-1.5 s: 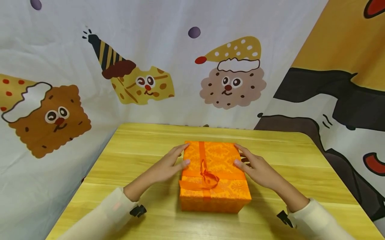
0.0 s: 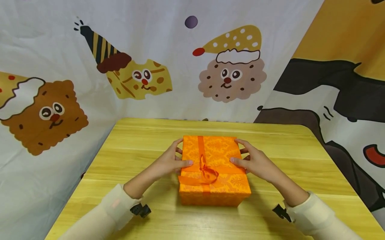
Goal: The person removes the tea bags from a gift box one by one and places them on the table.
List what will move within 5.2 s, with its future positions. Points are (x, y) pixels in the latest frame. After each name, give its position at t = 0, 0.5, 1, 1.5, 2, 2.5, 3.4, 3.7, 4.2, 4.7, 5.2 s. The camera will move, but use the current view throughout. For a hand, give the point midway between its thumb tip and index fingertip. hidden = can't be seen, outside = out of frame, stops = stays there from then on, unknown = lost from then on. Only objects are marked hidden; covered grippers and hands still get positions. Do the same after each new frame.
orange gift box lid with ribbon: (213, 163) (213, 162) (214, 158) (208, 150) (190, 145) (170, 141) (135, 140) (129, 142) (125, 146) (125, 150) (126, 154)
left hand: (189, 149) (189, 148) (189, 143) (183, 135) (166, 131) (146, 129) (115, 130) (108, 133) (105, 139) (106, 142) (108, 143)
right hand: (234, 149) (234, 148) (236, 144) (231, 135) (215, 129) (197, 127) (167, 131) (158, 134) (151, 137) (149, 142) (149, 146)

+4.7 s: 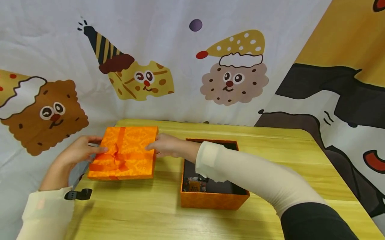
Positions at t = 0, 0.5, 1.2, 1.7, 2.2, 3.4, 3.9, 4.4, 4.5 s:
orange gift box lid with ribbon: (126, 151) (128, 155) (135, 164) (135, 166) stops
left hand: (106, 143) (109, 144) (117, 152) (119, 157) (118, 156) (118, 145) (124, 141) (129, 136) (130, 136)
right hand: (150, 144) (150, 148) (146, 156) (145, 161) (147, 159) (149, 151) (149, 147) (157, 142) (159, 142)

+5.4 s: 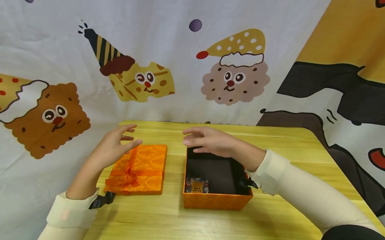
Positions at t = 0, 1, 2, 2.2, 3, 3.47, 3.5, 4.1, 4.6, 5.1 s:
left hand: (141, 133) (163, 136) (193, 152) (195, 154) stops
right hand: (184, 137) (211, 140) (226, 148) (224, 149) (211, 156) (200, 172) (200, 174) (202, 180) (201, 185) (203, 176)

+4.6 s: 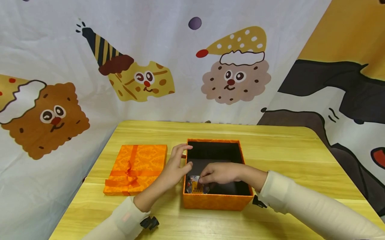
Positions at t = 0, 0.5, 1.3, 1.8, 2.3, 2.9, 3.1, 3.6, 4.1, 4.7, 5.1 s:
tea bag with orange label: (197, 187) (202, 181) (205, 174) (212, 163) (233, 148) (253, 138) (255, 138) (257, 142) (253, 149) (250, 152) (250, 152)
right hand: (201, 186) (203, 176) (203, 171) (210, 154) (233, 139) (256, 127) (259, 127) (259, 133) (256, 140) (253, 145) (254, 146)

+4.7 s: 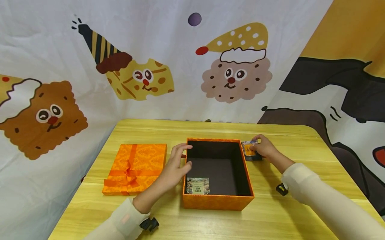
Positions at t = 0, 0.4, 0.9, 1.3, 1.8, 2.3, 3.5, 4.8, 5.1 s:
right hand: (253, 144) (254, 145) (256, 144) (254, 143) (252, 142) (249, 141) (233, 146) (207, 160) (203, 170)

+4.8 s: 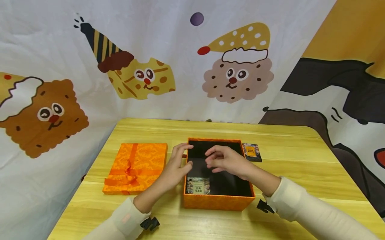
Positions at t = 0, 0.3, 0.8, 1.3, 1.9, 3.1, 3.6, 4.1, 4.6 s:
tea bag with pale yellow-green label: (199, 187) (199, 187) (199, 187) (199, 187) (202, 184) (210, 163) (220, 154) (239, 151) (259, 149)
right hand: (208, 159) (204, 170) (203, 180) (205, 184) (209, 184) (208, 153) (218, 143) (236, 139) (258, 137)

